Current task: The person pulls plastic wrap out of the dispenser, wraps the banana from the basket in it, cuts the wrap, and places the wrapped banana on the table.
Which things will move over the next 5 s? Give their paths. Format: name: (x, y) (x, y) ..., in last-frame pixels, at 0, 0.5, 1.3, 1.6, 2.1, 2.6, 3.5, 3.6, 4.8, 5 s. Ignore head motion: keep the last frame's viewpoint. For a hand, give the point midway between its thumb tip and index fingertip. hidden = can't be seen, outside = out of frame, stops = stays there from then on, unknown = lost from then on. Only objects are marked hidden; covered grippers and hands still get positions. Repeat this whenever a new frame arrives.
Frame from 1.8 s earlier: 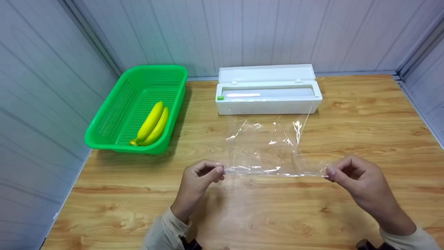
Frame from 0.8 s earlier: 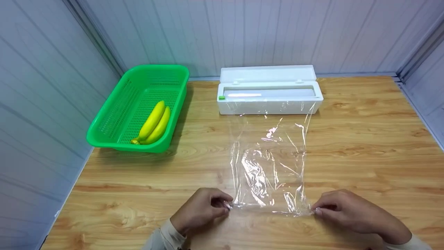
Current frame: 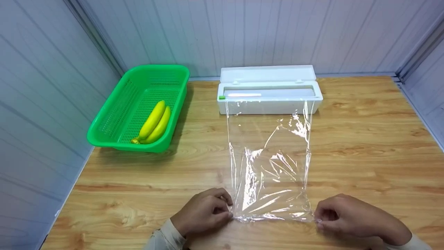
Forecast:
left hand: (226, 216) (230, 215) (232, 185) (234, 184) (235, 192) stops
right hand: (316, 223) (313, 214) (298, 187) (303, 194) (307, 203) (320, 226) (327, 236) (328, 237) (312, 123) (313, 113)

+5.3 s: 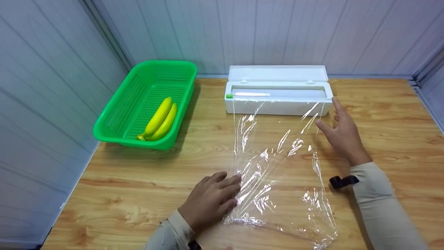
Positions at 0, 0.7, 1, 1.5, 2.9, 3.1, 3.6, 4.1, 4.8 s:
left hand: (237, 192) (238, 192) (235, 189) (232, 182) (208, 147) (203, 140) (183, 125) (173, 120) (157, 117)
right hand: (323, 107) (321, 111) (318, 118) (314, 127) (308, 136) stops

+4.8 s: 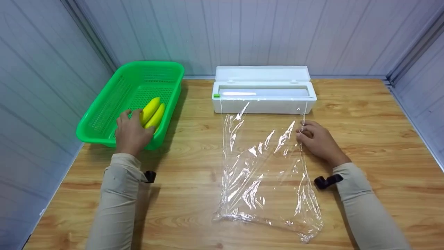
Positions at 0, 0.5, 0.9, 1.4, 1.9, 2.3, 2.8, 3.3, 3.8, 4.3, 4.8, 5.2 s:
yellow banana bunch: (149, 117) (150, 118) (150, 117) (150, 115) (149, 113) (148, 109) (148, 108) (148, 106) (148, 98) (156, 95) (160, 97) (167, 96)
left hand: (144, 116) (147, 119) (148, 126) (144, 121) (143, 119) (141, 112) (140, 112) (138, 110) (139, 102) (148, 100) (152, 102) (158, 101)

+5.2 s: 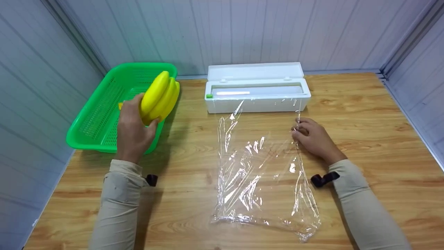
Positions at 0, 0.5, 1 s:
yellow banana bunch: (157, 99) (164, 102) (170, 102)
left hand: (149, 105) (156, 107) (163, 107)

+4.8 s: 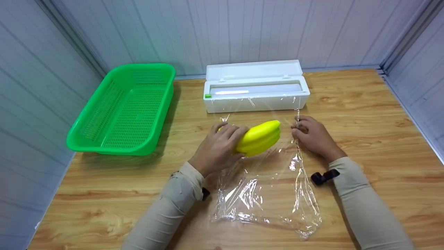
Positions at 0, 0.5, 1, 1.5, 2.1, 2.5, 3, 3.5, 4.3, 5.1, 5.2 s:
yellow banana bunch: (254, 139) (263, 146) (267, 149) (267, 148) (265, 146) (264, 146) (264, 146) (262, 146) stops
left hand: (244, 141) (255, 149) (256, 149) (258, 146) (258, 145) (256, 144) (256, 144) (250, 149) (242, 180) (238, 204) (237, 205)
right hand: (290, 128) (290, 128) (290, 128) (290, 128) (290, 128) (290, 128) (290, 122) (298, 120) (301, 134) (295, 147) (295, 148)

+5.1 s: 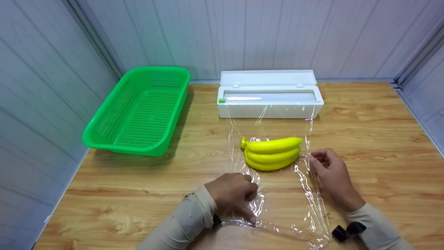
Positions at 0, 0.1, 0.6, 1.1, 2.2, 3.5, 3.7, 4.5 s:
right hand: (308, 156) (307, 157) (306, 167) (308, 176) (288, 205) (295, 224) stops

